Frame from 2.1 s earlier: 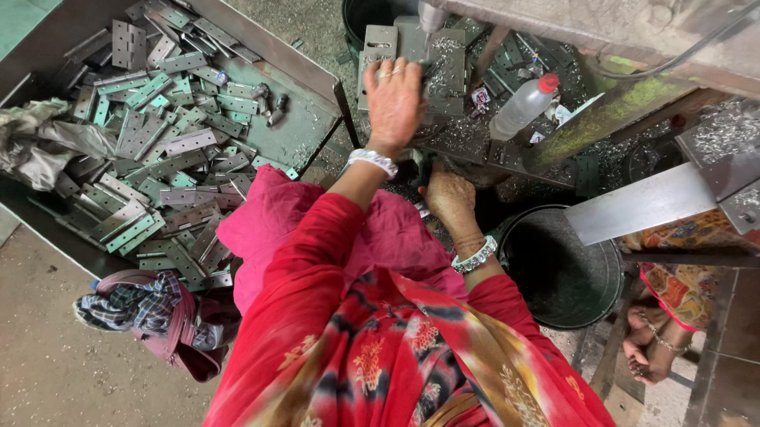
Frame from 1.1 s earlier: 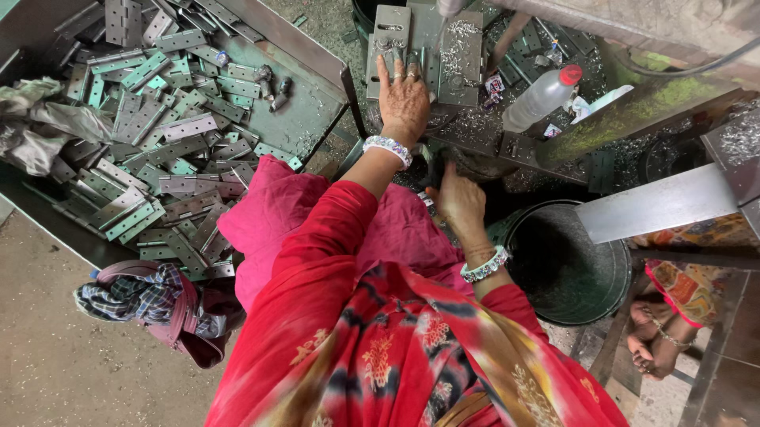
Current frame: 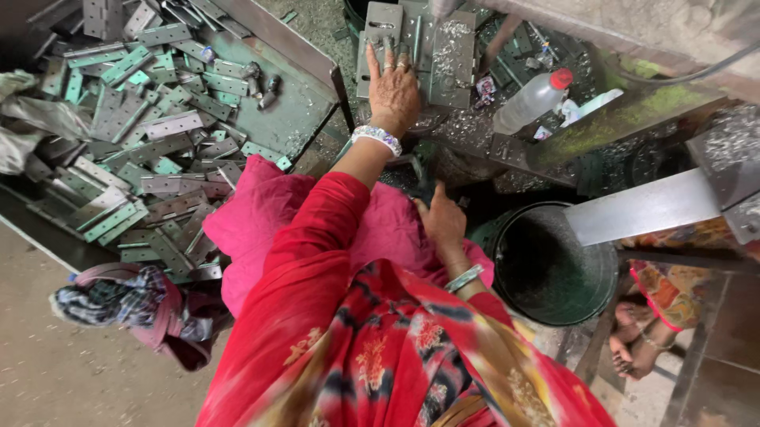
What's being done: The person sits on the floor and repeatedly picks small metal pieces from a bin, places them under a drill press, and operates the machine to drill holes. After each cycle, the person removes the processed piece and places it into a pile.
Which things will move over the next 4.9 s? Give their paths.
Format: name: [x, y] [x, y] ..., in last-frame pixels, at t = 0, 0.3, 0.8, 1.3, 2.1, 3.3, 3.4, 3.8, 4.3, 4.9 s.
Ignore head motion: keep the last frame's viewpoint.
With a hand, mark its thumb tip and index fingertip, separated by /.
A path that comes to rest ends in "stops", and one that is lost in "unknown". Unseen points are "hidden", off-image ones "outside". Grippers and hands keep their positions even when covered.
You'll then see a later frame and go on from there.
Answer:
steel hinge with holes: hidden hidden hidden hidden hidden [413, 94] [411, 90] [411, 85] [415, 81] [415, 66]
bent metal crank handle with black grip: [420, 174] [424, 174] [422, 178] [424, 177] [428, 148] [416, 149] stops
left hand: [411, 91]/[409, 69] [414, 89]/[410, 64] [421, 76]/[415, 49] [425, 71]/[419, 44] [192, 110]/[169, 96] [419, 115]/[411, 79] [416, 113]/[396, 76] [405, 89]/[381, 80] [420, 126]/[430, 98] [411, 112]/[402, 108]
right hand: [414, 201]/[442, 181] [416, 197]/[442, 181] [418, 197]/[445, 179] [420, 199]/[445, 177] [454, 153]/[463, 143] [423, 155]/[436, 147] [423, 155]/[435, 148] [422, 154]/[434, 147] [420, 158]/[433, 149] [422, 160]/[435, 150]

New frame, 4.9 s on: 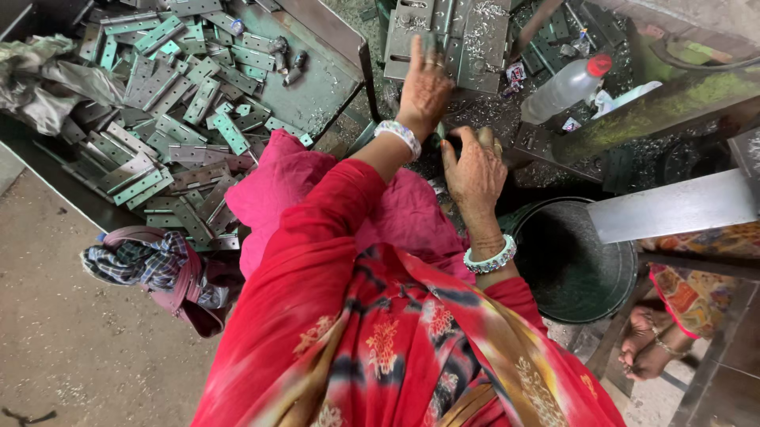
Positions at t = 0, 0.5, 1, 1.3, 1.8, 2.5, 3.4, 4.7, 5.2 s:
steel hinge with holes: [443, 47] [451, 2] hidden hidden hidden hidden hidden hidden hidden
steel hinge with holes: hidden hidden hidden [203, 75] [424, 106] [457, 117] [442, 45] [446, 26] [449, 9]
bent metal crank handle with black grip: [443, 134] [449, 131] [453, 134] [443, 133] [440, 128] hidden [438, 161] stops
left hand: [435, 95]/[426, 90] [460, 64]/[445, 37] [211, 84]/[206, 83] [219, 98]/[213, 86] [417, 100]/[423, 82] [443, 100]/[444, 93] [436, 83]/[431, 70] [440, 63]/[436, 37] [441, 49]/[438, 27]
right hand: [444, 144]/[458, 135] [455, 137]/[468, 129] [465, 143]/[477, 135] [450, 148]/[462, 140] [433, 144]/[455, 112] [464, 128]/[468, 109] [433, 184]/[461, 171] stops

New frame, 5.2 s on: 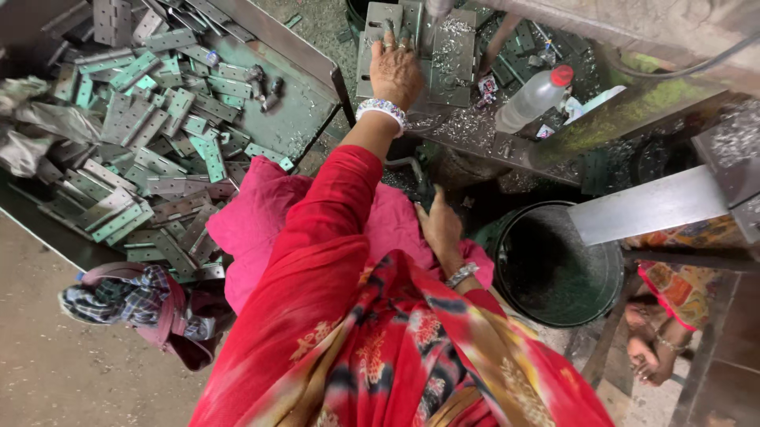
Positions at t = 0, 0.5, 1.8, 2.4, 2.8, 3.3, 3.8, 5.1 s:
steel hinge with holes: [418, 30] [409, 101] [413, 61] [416, 44] [417, 33] stops
bent metal crank handle with black grip: [420, 178] [419, 155] [423, 165] [422, 178] [424, 173] [431, 148] [431, 148] [426, 144]
left hand: [414, 67]/[409, 47] [388, 120]/[395, 97] [408, 90]/[402, 82] [419, 78]/[413, 49] [417, 69]/[414, 40] [353, 63]/[352, 56] [197, 102]/[187, 92] [328, 89]/[326, 77]
right hand: [415, 200]/[439, 180] [414, 180]/[434, 165] [419, 196]/[444, 175] [417, 200]/[444, 177] [419, 196]/[449, 173] [448, 147]/[465, 123] [455, 153]/[469, 136] [433, 149]/[447, 137]

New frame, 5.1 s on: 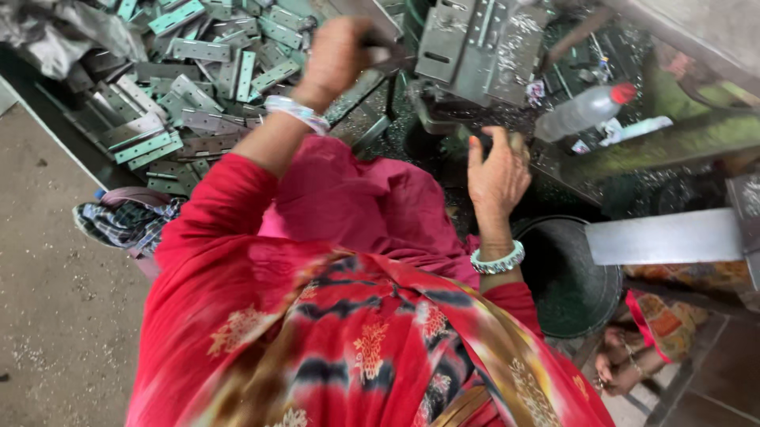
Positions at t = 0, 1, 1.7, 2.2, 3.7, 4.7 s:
steel hinge with holes: [387, 53] [464, 59] [469, 52] [479, 28] [470, 49] [471, 53]
bent metal crank handle with black grip: [465, 134] [448, 169] [458, 156] [453, 163] [459, 146] [448, 172]
left hand: [379, 57]/[379, 44] [468, 84]/[463, 57] [471, 80]/[465, 50] [474, 67]/[470, 36] [471, 74]/[464, 50] [465, 82]/[459, 60]
right hand: [472, 140]/[488, 131] [435, 193]/[465, 177] [447, 184]/[476, 169] [444, 185]/[472, 174] [449, 166]/[475, 148] [435, 187]/[469, 172]

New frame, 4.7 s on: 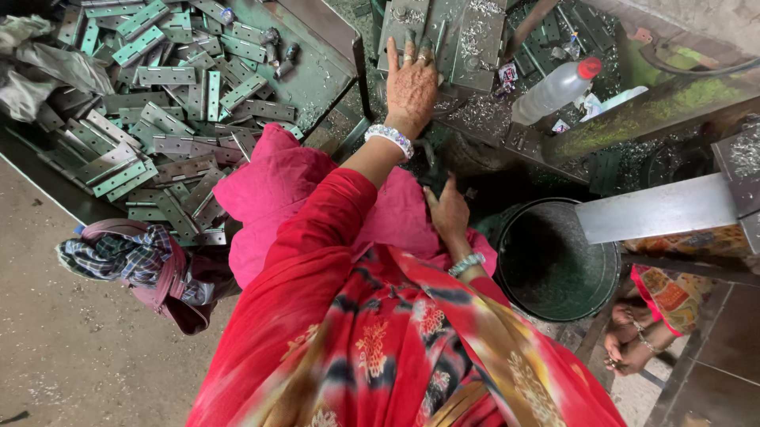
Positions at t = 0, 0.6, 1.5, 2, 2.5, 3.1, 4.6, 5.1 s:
steel hinge with holes: [439, 45] [439, 36] [443, 37] [443, 35] [446, 20] [444, 7] stops
steel hinge with holes: hidden hidden hidden hidden hidden hidden [454, 124] [432, 57]
bent metal crank handle with black grip: [432, 167] [436, 154] [440, 151] [437, 159] [434, 166] [441, 158] [448, 165] [440, 141]
left hand: [438, 75]/[429, 54] [433, 81]/[433, 51] [442, 78]/[434, 46] [446, 78]/[433, 49] [444, 61]/[437, 29] [446, 56]/[443, 27] [450, 110]/[447, 105] [422, 52]/[423, 26]
right hand: [421, 183]/[454, 165] [429, 177]/[458, 158] [431, 179]/[462, 153] [424, 179]/[457, 158] [425, 184]/[457, 166] [435, 185]/[463, 168] [460, 130]/[456, 118] [439, 153]/[466, 128]

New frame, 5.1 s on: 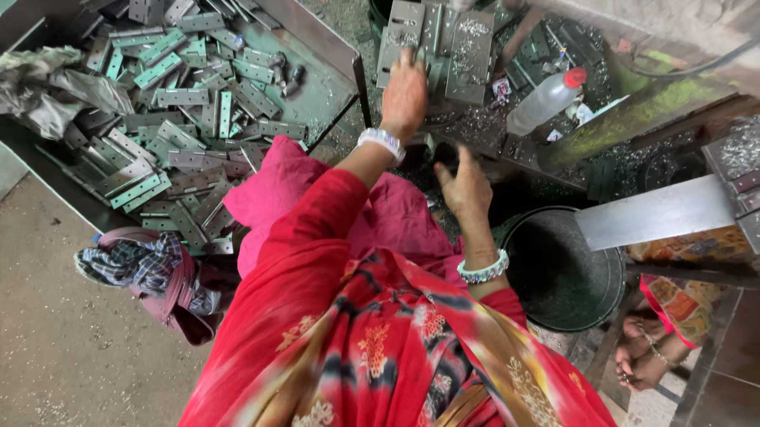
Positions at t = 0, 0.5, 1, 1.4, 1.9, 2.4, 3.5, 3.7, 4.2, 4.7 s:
steel hinge with holes: [429, 75] [436, 66] [437, 67] [435, 51] [438, 52] [442, 36] [439, 53] [441, 54] [441, 61] [419, 60]
bent metal crank handle with black grip: [438, 152] [436, 160] [435, 169] [439, 161] [435, 172] [432, 177] [437, 155] stops
left hand: [419, 70]/[420, 47] [436, 88]/[428, 77] [433, 97]/[426, 86] [429, 93]/[427, 79] [429, 84]/[425, 61] [437, 58]/[436, 31] [455, 73]/[451, 72] [440, 94]/[441, 83] [431, 71]/[427, 35] [406, 83]/[411, 70]
right hand: [439, 164]/[464, 140] [428, 195]/[457, 156] [428, 196]/[455, 170] [432, 192]/[457, 174] [427, 195]/[455, 178] [423, 197]/[452, 179] [431, 173]/[455, 159] [431, 174]/[459, 156] [429, 182]/[455, 167] [428, 182]/[454, 169]

